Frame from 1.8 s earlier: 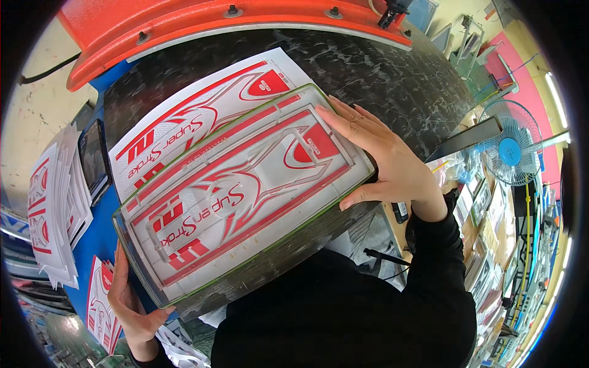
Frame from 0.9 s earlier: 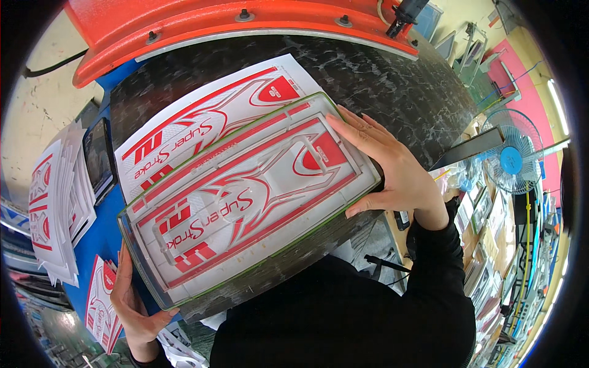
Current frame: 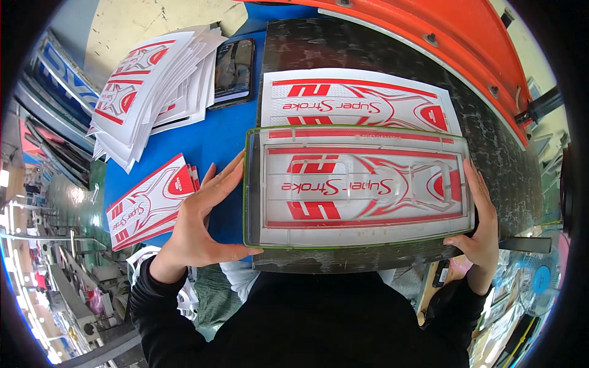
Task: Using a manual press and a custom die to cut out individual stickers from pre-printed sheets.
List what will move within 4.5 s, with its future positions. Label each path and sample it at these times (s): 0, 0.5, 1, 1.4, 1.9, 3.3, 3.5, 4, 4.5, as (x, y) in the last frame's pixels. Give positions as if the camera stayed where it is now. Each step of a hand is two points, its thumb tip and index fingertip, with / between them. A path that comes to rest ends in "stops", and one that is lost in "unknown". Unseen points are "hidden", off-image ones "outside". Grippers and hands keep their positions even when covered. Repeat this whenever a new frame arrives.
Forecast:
orange swing head of the press: (451, 37) (451, 37) (424, 8) outside (432, 42) (376, 142) (374, 76) (400, 46) (410, 8)
left hand: (254, 253)/(247, 159) (253, 253)/(247, 162) (256, 264)/(213, 186) (259, 255)/(242, 225) (400, 317)/(478, 309) unknown

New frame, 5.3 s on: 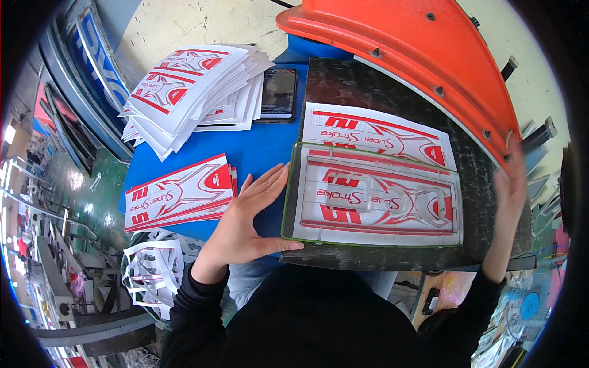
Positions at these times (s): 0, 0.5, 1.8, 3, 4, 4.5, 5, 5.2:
clear acrylic cutting die with green edge: (379, 197) (380, 196) (518, 168) (506, 160) (415, 147) (379, 181) (375, 186) (374, 185)
white sheet printed with red stickers: (381, 168) (381, 168) (381, 168) (381, 168) (380, 216) (375, 225) stops
red and white SuperStroke sticker: (381, 200) (381, 200) (390, 231) (178, 190) stops
left hand: (298, 253)/(289, 171) (302, 254)/(289, 164) (322, 252)/(343, 245) (147, 174)/(131, 151) (309, 217)/(316, 150) (293, 236)/(294, 150) (289, 232)/(291, 154) (290, 232)/(291, 156)
right hand: (503, 170)/(513, 147) (405, 256)/(433, 218) (494, 241)/(480, 205) (502, 240)/(486, 201) (442, 228)/(471, 195) (409, 235)/(434, 200) (405, 241)/(429, 205) (405, 241)/(429, 204)

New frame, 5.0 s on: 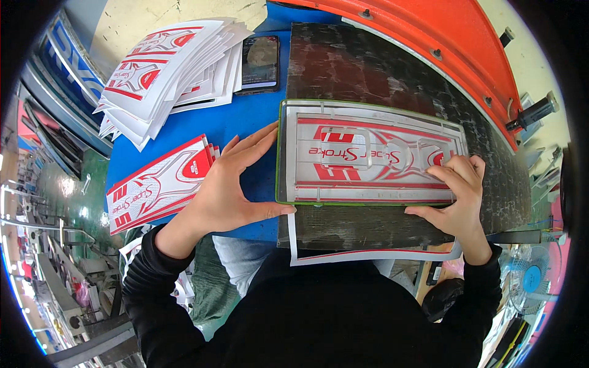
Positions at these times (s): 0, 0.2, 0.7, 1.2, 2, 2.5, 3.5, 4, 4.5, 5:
clear acrylic cutting die with green edge: (374, 155) (373, 154) (372, 154) (384, 161) (390, 164) (391, 164) (377, 159) (377, 157) (378, 157) (381, 151)
left hand: (285, 213)/(278, 127) (285, 213)/(278, 128) (284, 214)/(278, 129) (275, 216)/(269, 135) (268, 214)/(248, 136) (272, 215)/(252, 133) (275, 216)/(272, 134) (275, 219)/(273, 135) (273, 219)/(271, 138) (288, 214)/(272, 132)
right hand: (409, 213)/(433, 174) (409, 213)/(433, 173) (410, 212)/(432, 173) (448, 215)/(472, 138) (435, 211)/(455, 144) (434, 217)/(457, 143) (444, 218)/(461, 147) (446, 213)/(461, 146) (444, 215)/(461, 146) (523, 149)/(531, 132)

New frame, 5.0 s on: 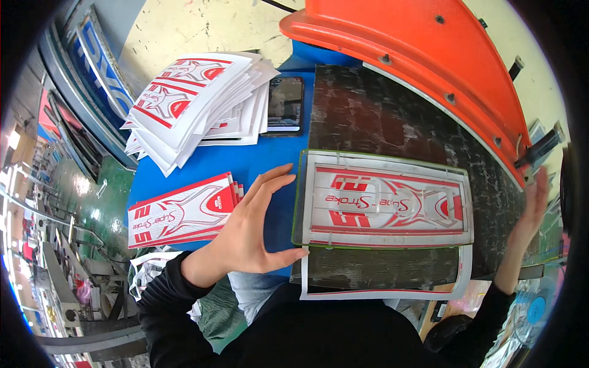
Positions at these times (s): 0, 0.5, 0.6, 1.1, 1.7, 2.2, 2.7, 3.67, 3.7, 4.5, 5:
orange swing head of the press: (442, 60) (427, 45) (426, 44) (436, 79) (438, 135) (427, 176) (415, 178) (434, 100) (434, 99) (439, 54) (442, 75)
left hand: (301, 252)/(292, 177) (305, 274)/(301, 235) (304, 274)/(302, 236) (314, 298)/(316, 282) (443, 311)/(533, 255) (284, 270)/(269, 350) (290, 270)/(187, 281) (317, 247)/(281, 164) (316, 247)/(281, 164) (313, 245)/(279, 165) (313, 246)/(285, 167)
right hand: (530, 185)/(538, 165) (546, 125)/(543, 127) (547, 126)/(544, 130) (555, 170)/(549, 177) unknown

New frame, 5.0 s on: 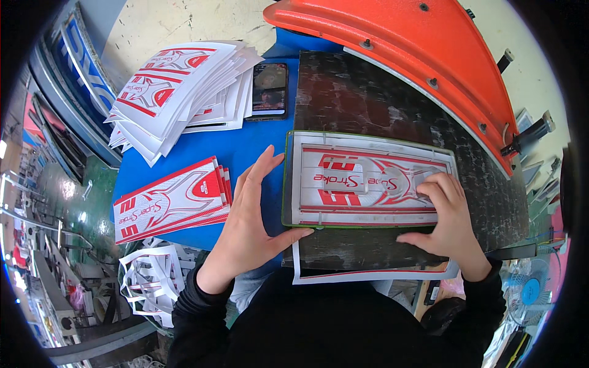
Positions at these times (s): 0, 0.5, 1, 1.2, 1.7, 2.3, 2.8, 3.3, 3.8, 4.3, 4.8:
clear acrylic cutting die with green edge: (373, 180) (372, 181) (373, 183) (372, 177) (437, 128) (522, 173) (501, 168) (495, 159) (504, 177) (490, 182) (493, 182)
white sheet printed with red stickers: (375, 216) (375, 216) (375, 216) (375, 216) (375, 216) (375, 216) (375, 216) (375, 216) (380, 224) (378, 242) (377, 234)
red and white SuperStroke sticker: (373, 182) (373, 182) (373, 182) (373, 182) (373, 182) (384, 186) (293, 147) (166, 195) stops
left hand: (303, 230)/(273, 148) (303, 229)/(276, 146) (303, 231)/(280, 148) (303, 230)/(275, 143) (306, 229)/(306, 161) (323, 181)/(325, 163) (180, 150)/(185, 140) (118, 195)/(111, 179) (306, 242)/(306, 206) (312, 287)/(270, 250) (301, 258)/(279, 250)
right hand: (405, 232)/(424, 191) (401, 234)/(422, 194) (404, 233)/(424, 195) (413, 225)/(428, 184) (465, 224)/(463, 176) (519, 211)/(489, 176) (519, 214)/(494, 175) (517, 210)/(489, 176) (524, 222)/(503, 181) (526, 215)/(501, 171) (529, 213)/(505, 172)

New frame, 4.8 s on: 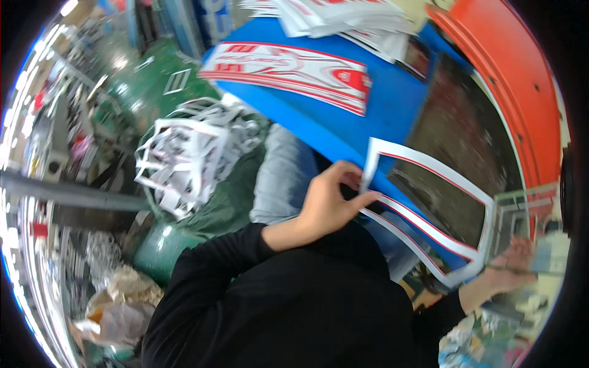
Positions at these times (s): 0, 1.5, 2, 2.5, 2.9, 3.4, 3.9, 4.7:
clear acrylic cutting die with green edge: (525, 235) (528, 242) (527, 242) (528, 235) (535, 241) (552, 232) (478, 173) (461, 173)
white sheet printed with red stickers: (425, 223) (196, 153) stops
white sheet printed with red stickers: (336, 7) (336, 7) outside outside (466, 147) (468, 166) (469, 158) (470, 151)
left hand: (373, 196)/(359, 176) (233, 10)/outside (292, 6)/outside outside (478, 208)/(498, 177) (416, 172)/(450, 136) (397, 166)/(428, 114) (393, 172)/(416, 110)
right hand: (531, 286)/(530, 241) (526, 286)/(524, 248) (521, 291)/(521, 250) (520, 291)/(514, 253) (520, 297)/(515, 257) (526, 283)/(524, 262) (474, 235)/(504, 224) (455, 236)/(488, 218)

